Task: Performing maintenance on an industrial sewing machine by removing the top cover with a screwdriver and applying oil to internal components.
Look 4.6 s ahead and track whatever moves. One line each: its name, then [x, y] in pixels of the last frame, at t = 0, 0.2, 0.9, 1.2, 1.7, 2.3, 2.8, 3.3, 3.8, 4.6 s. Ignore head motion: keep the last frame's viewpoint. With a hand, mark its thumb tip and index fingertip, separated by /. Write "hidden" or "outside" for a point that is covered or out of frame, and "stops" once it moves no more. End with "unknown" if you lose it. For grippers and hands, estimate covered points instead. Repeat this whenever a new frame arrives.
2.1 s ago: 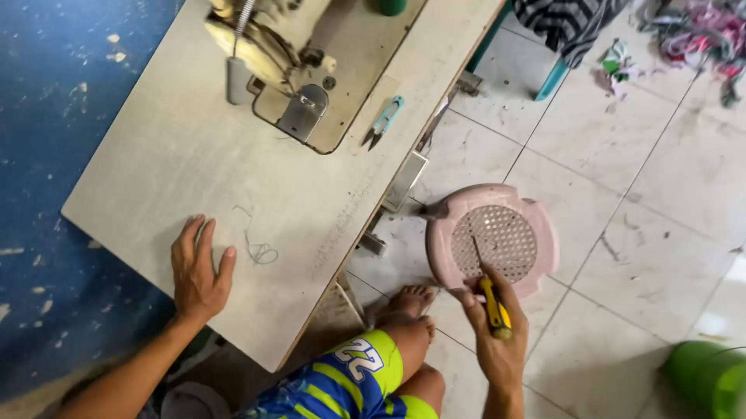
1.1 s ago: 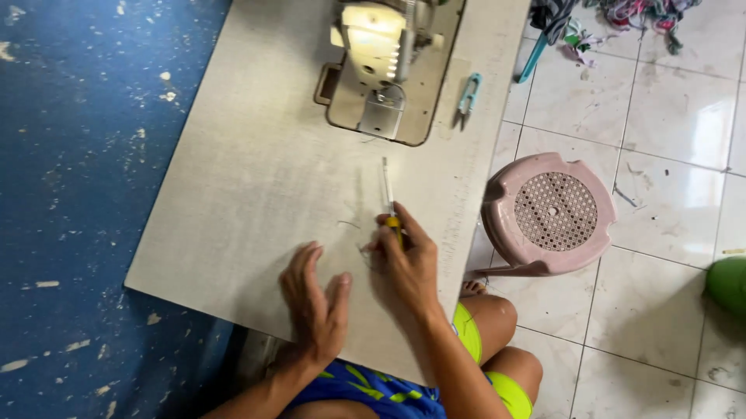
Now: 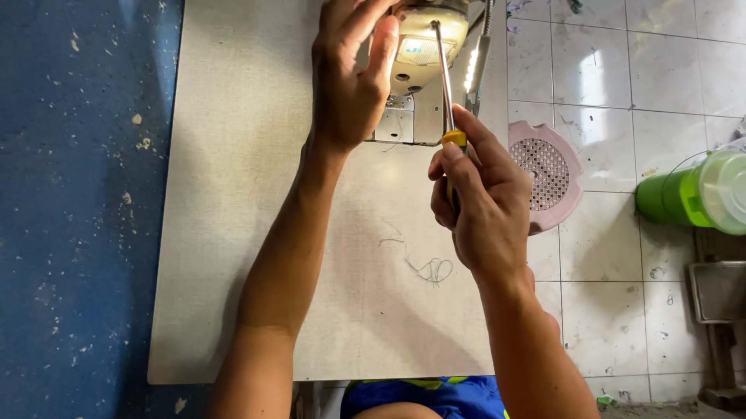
yellow and black screwdriver: [453, 137] [449, 135] [439, 135] [448, 121] [467, 116] [445, 130] [442, 125] [454, 127] [454, 132] [437, 169]
left hand: [388, 19]/outside [392, 20]/outside [404, 22]/outside [404, 25]/outside [406, 16]/outside [456, 55]/[461, 97] [448, 49]/[460, 89] [452, 56]/[449, 89] [456, 66]/[451, 98] [437, 145]/[429, 163]
right hand: [453, 150]/[454, 108] [446, 145]/[454, 104] [430, 147]/[446, 102] [446, 124]/[450, 88] [447, 126]/[461, 81] [447, 147]/[416, 167] [452, 162]/[402, 155] [456, 174]/[445, 151] [458, 168]/[439, 162] [431, 192]/[426, 195]

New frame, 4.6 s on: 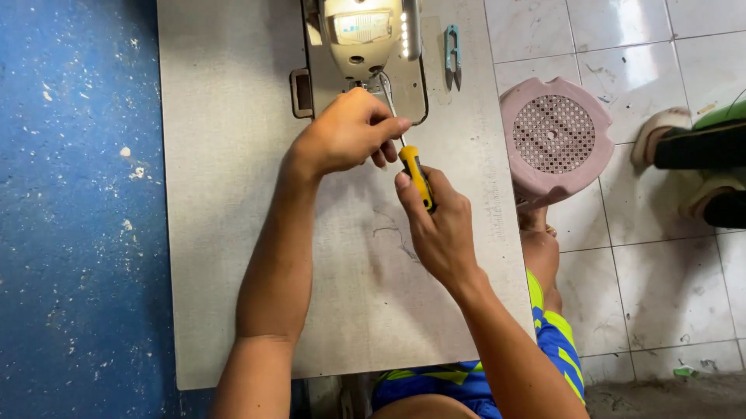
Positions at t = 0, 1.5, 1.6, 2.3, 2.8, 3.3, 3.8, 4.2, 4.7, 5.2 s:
left hand: [403, 128]/[401, 148] [402, 119]/[388, 151] [399, 120]/[387, 151] [398, 103]/[389, 127] [395, 106]/[392, 126] [397, 103]/[398, 120] [398, 105]/[391, 123] [393, 106]/[390, 122] [391, 106]/[396, 122] [401, 109]/[392, 128]
right hand: [403, 178]/[405, 181] [401, 169]/[402, 169] [388, 175]/[398, 168] [388, 173]/[404, 158] [417, 159]/[387, 180] [403, 172]/[396, 174] [401, 173]/[406, 167] [408, 167]/[396, 171] [399, 167]/[414, 154] [406, 173]/[420, 151]

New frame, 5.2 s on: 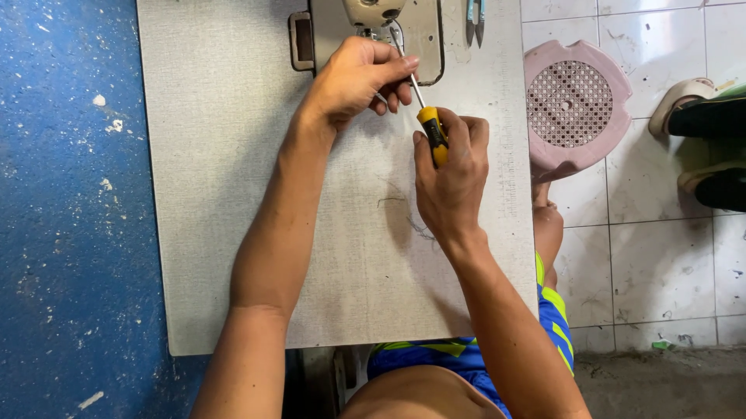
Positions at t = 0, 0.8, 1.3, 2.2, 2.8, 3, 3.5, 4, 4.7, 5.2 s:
yellow and black screwdriver: [427, 114] [442, 125] [444, 122] [437, 132] [433, 137] stops
cream sewing machine face cover: [374, 9] outside [340, 16] [321, 63] [332, 43] [332, 39] [330, 38] [335, 33] [312, 76] [269, 77]
left hand: [420, 61]/[409, 83] outside [395, 10]/outside [309, 31]/[288, 25] [373, 35]/outside [381, 28]/outside [375, 28]/outside [383, 20]/outside [313, 34]/[296, 55] [290, 68]/[234, 41]
right hand: [421, 135]/[439, 111] [436, 140]/[445, 135] [440, 136]/[451, 130] [436, 144]/[444, 134] [400, 56]/[406, 61] [401, 59]/[408, 65] [411, 57]/[395, 3] [393, 68]/[393, 70] [449, 52]/[450, 51] [453, 104]/[453, 82]

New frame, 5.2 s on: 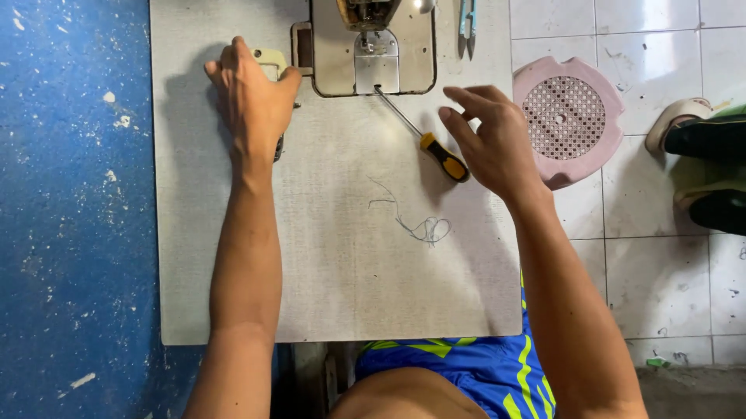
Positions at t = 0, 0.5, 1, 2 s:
cream sewing machine face cover: [273, 79] [272, 77] [252, 113] [252, 113]
left hand: [293, 71]/[242, 44] [290, 71]/[254, 51] [307, 50]/[294, 44] [383, 94]/[384, 92]
right hand: [444, 109]/[445, 88] [429, 120]/[430, 112] [441, 120]/[436, 120] [449, 119]/[441, 122]

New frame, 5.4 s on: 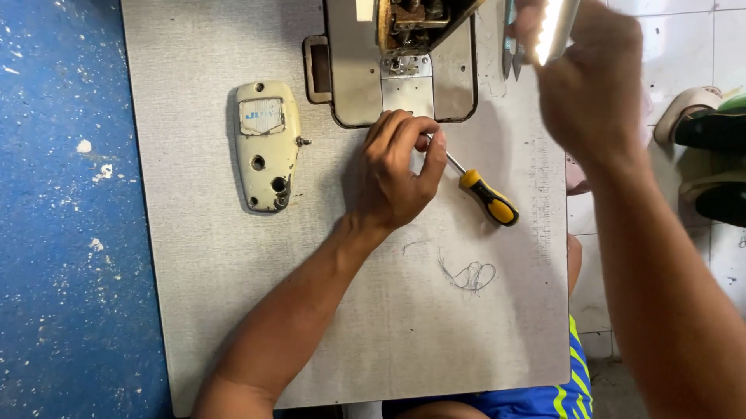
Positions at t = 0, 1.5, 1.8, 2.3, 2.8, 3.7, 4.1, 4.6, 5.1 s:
gray gooseneck LED lamp: [555, 29] [543, 53] [538, 56] [559, 42] [601, 16] [571, 22] [465, 18] [435, 52] [439, 59]
left hand: [438, 136]/[435, 134] [430, 123]/[429, 127] [431, 123]/[429, 125] [433, 125]/[431, 126] [435, 123]/[434, 126] [434, 131]/[434, 134] [430, 132]/[432, 133] [413, 139]/[404, 156] [460, 123]/[457, 145]
right hand: [530, 24]/[509, 35] outside outside/[681, 18] unknown

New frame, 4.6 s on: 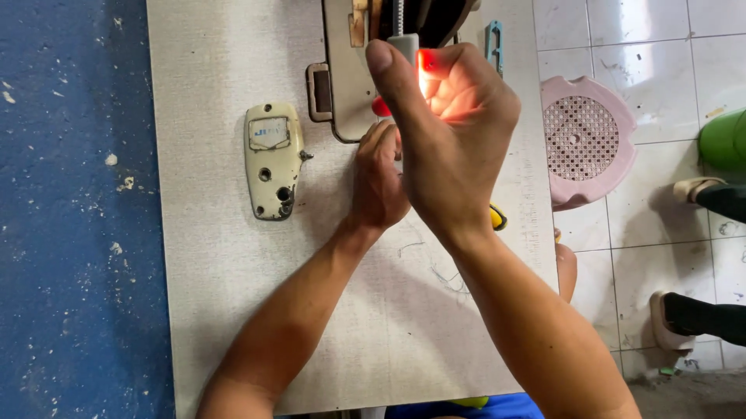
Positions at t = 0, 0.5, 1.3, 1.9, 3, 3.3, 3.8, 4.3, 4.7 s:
gray gooseneck LED lamp: [406, 64] [410, 71] [394, 69] [394, 75] stops
left hand: [402, 149]/[394, 163] [441, 131]/[441, 151] [429, 158]/[437, 172] [429, 136]/[428, 142] [429, 138]/[428, 141] stops
right hand: [379, 49]/[402, 79] [384, 107]/[383, 104] [376, 97]/[372, 69] [520, 139]/[507, 136] [516, 147]/[503, 146] stops

